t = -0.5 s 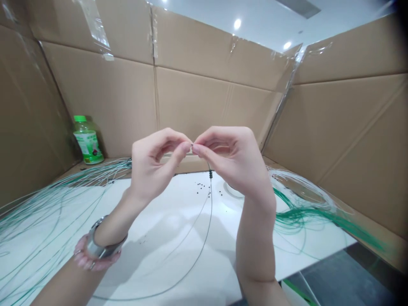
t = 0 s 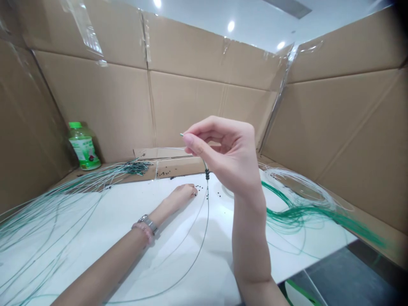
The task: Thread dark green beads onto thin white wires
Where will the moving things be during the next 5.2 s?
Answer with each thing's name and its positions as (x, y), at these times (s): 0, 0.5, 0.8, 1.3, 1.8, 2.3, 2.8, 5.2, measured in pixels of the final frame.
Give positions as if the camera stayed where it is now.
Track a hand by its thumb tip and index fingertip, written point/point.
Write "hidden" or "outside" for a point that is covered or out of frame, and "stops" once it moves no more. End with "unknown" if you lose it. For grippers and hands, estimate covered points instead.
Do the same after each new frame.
thin white and green wire pair with beads: (208, 208) (202, 208) (193, 211) (170, 219) (168, 219) (169, 219) (170, 221) (210, 203)
dark green bead: hidden hidden (142, 123) (143, 134) (147, 138) (150, 138) (154, 143) hidden
right hand: (184, 137)/(187, 145) (187, 137)/(187, 142) (192, 130)/(186, 134) (162, 146)/(153, 149) (162, 147)/(151, 149) (163, 146)/(151, 152) (165, 151)/(149, 153) (180, 131)/(181, 139)

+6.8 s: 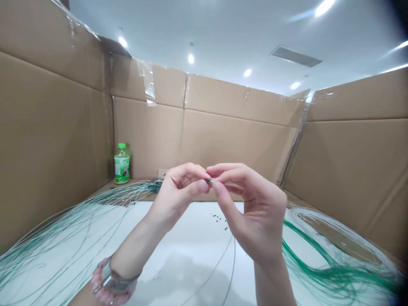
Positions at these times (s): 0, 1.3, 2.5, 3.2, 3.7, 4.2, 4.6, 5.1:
thin white and green wire pair with beads: (235, 248) (240, 257) (233, 249) (230, 252) (229, 249) (226, 243) (224, 241) (221, 243)
dark green bead: (207, 181) (214, 189) (213, 185) (215, 187) (208, 179) (209, 176) (208, 174) (203, 169)
left hand: (210, 183)/(207, 181) (211, 193)/(218, 192) (212, 182)/(217, 185) (213, 190)/(219, 190) (209, 179)/(211, 186) (208, 175)/(214, 180) (207, 173)/(211, 178) (203, 167)/(207, 173)
right hand: (213, 190)/(213, 188) (218, 200)/(212, 201) (216, 191)/(221, 187) (215, 187)/(223, 187) (216, 186)/(221, 176) (212, 181)/(212, 184) (211, 179)/(211, 185) (210, 176)/(211, 181)

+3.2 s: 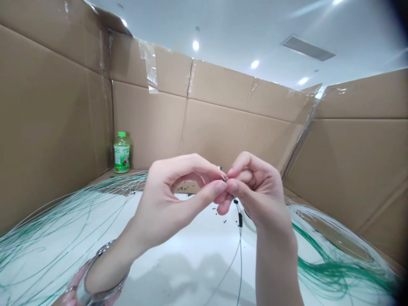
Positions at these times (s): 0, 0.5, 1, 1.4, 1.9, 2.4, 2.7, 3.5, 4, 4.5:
thin white and green wire pair with beads: (241, 251) (239, 247) (236, 240) (233, 238) (230, 240) (230, 241) (231, 241) (230, 242) (230, 241) (226, 238)
dark green bead: (224, 180) (216, 172) (217, 168) (216, 166) (211, 160) (214, 162) (215, 161) (215, 163) stops
left hand: (223, 183)/(230, 184) (218, 172)/(220, 179) (216, 167)/(223, 173) (214, 165)/(219, 171) (211, 159)/(215, 165) (214, 159)/(222, 167) (213, 160)/(221, 166) (214, 163)/(219, 166) stops
right hand: (225, 181)/(234, 181) (226, 180)/(232, 168) (221, 174)/(221, 177) (219, 171)/(219, 178) (219, 169)/(220, 174) (220, 169)/(221, 175) (219, 169)/(220, 175) (219, 169)/(225, 183) (218, 173)/(221, 179) (218, 175)/(219, 176)

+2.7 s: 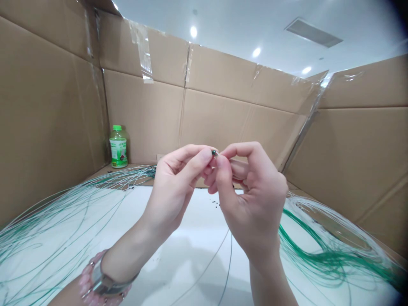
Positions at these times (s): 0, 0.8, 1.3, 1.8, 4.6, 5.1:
thin white and green wire pair with beads: (231, 240) (230, 241) (230, 241) (226, 237) (256, 227) (243, 229)
right hand: (218, 160)/(219, 167) (218, 160)/(225, 175) (217, 164)/(221, 172) (217, 167)/(218, 168) (244, 150)/(247, 160) (229, 158)/(230, 163)

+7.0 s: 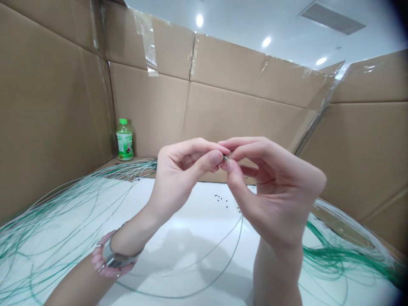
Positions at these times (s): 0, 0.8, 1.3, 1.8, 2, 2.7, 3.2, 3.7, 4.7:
thin white and green wire pair with beads: (242, 228) (240, 224) (243, 225) (233, 221) (232, 220) (231, 219) (223, 220) stops
dark green bead: (225, 157) hidden hidden (217, 151) (213, 149) stops
left hand: (225, 153)/(234, 153) (225, 159)/(229, 154) (226, 156)/(227, 158) (216, 146)/(222, 150) (213, 144)/(219, 148) (207, 145)/(217, 147) (207, 148)/(213, 149) stops
right hand: (227, 168)/(226, 169) (230, 166)/(226, 169) (230, 167)/(227, 171) (226, 156)/(225, 165) (224, 155)/(222, 163) (222, 156)/(222, 163) (217, 158)/(213, 159) stops

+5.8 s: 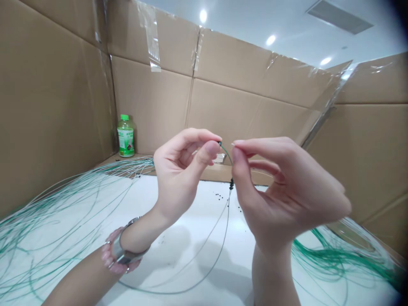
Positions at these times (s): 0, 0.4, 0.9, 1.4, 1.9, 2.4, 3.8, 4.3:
thin white and green wire pair with beads: (228, 214) (228, 217) (231, 218) (237, 221) (239, 223) (237, 222) (229, 217) (246, 222)
dark green bead: (220, 144) (223, 146) (223, 145) (226, 148) (226, 149) (226, 149) (225, 168) (251, 178)
left hand: (219, 143)/(224, 141) (222, 147)/(227, 144) (224, 145)/(228, 144) (224, 147)/(231, 147) (225, 147)/(231, 147) (226, 148)/(231, 149) (221, 144)/(222, 150) (224, 153)/(223, 156)
right hand: (231, 159)/(231, 150) (231, 156)/(225, 157) (233, 157)/(226, 160) (235, 158)/(229, 161) (237, 157)/(230, 161) (236, 159)/(230, 164) (225, 171)/(224, 172) (241, 152)/(244, 154)

